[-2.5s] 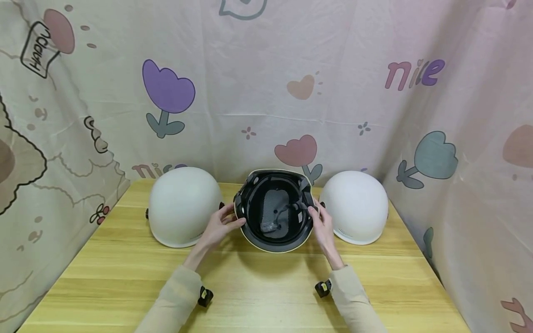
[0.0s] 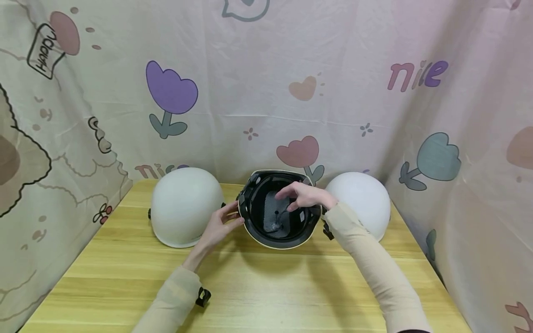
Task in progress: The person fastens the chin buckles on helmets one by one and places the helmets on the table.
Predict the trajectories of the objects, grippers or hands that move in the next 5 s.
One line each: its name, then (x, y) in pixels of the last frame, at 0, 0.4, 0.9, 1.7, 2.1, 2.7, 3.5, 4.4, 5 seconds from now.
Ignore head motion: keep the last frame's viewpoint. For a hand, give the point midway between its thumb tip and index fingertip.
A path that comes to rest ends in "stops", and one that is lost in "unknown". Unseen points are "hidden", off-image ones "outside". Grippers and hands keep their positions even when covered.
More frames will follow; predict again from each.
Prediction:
right hand: (276, 205) (279, 209) (282, 212) (283, 213) (277, 220) (281, 227) (280, 222) (278, 212) (278, 203)

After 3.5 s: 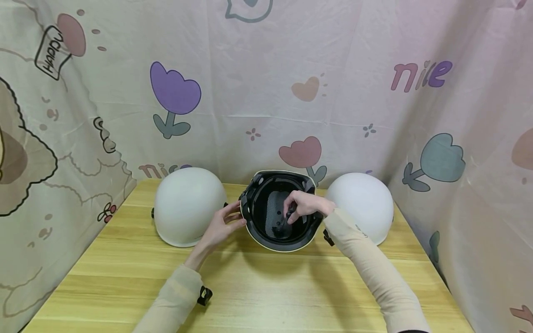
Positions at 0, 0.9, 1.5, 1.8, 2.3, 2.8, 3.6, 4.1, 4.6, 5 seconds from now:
left hand: (238, 212) (238, 213) (238, 212) (239, 213) (238, 213) (239, 214) (238, 208) (234, 199) (231, 199) (224, 195)
right hand: (282, 222) (280, 212) (280, 204) (277, 205) (274, 211) (274, 209) (274, 209) (275, 208) (277, 206) (282, 201)

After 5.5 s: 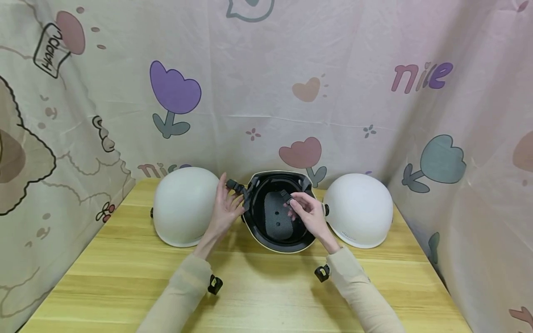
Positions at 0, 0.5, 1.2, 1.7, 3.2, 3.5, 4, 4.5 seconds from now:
left hand: (229, 191) (241, 185) (262, 199) (261, 198) (264, 210) (263, 202) (264, 207) (262, 208)

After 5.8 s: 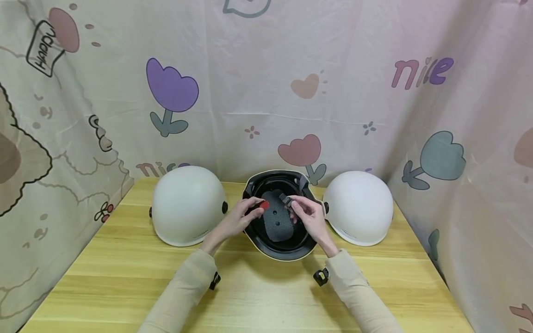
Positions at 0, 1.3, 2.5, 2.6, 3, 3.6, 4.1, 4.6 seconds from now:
left hand: (260, 209) (262, 218) (262, 221) (263, 221) (262, 222) (263, 223) (261, 222) (261, 216)
right hand: (285, 202) (281, 210) (278, 212) (278, 212) (277, 212) (272, 214) stops

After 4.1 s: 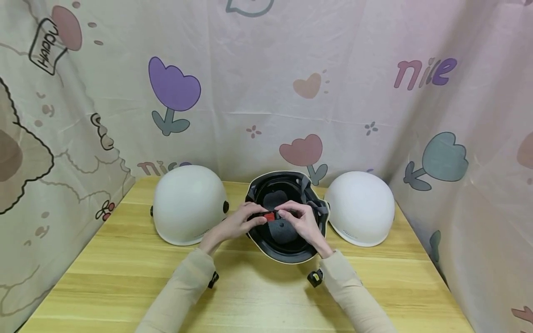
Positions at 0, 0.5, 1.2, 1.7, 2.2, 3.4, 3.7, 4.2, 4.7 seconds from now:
left hand: (263, 221) (262, 216) (254, 215) (248, 219) (247, 224) (247, 218) (243, 215) (241, 214) (238, 212)
right hand: (273, 213) (273, 210) (278, 214) (280, 219) (281, 217) (270, 227) (269, 231) (266, 239) (265, 238)

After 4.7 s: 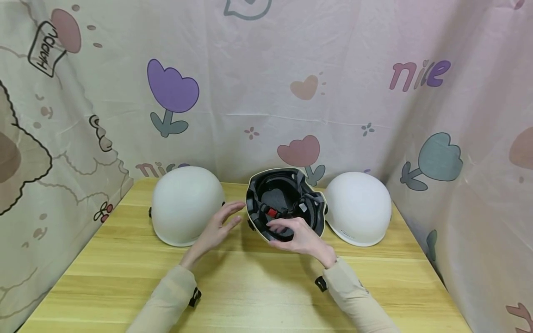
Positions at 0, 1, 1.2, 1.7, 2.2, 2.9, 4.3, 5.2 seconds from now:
cream helmet with black lining and chin strap: (286, 208) (284, 206) (282, 205) (278, 205) (272, 204) (271, 203) stops
left hand: (237, 212) (236, 213) (237, 212) (241, 210) (239, 205) (240, 199) (242, 192) (233, 189)
right hand: (263, 238) (263, 233) (262, 232) (260, 217) (261, 208) (262, 195) (275, 177) (287, 174)

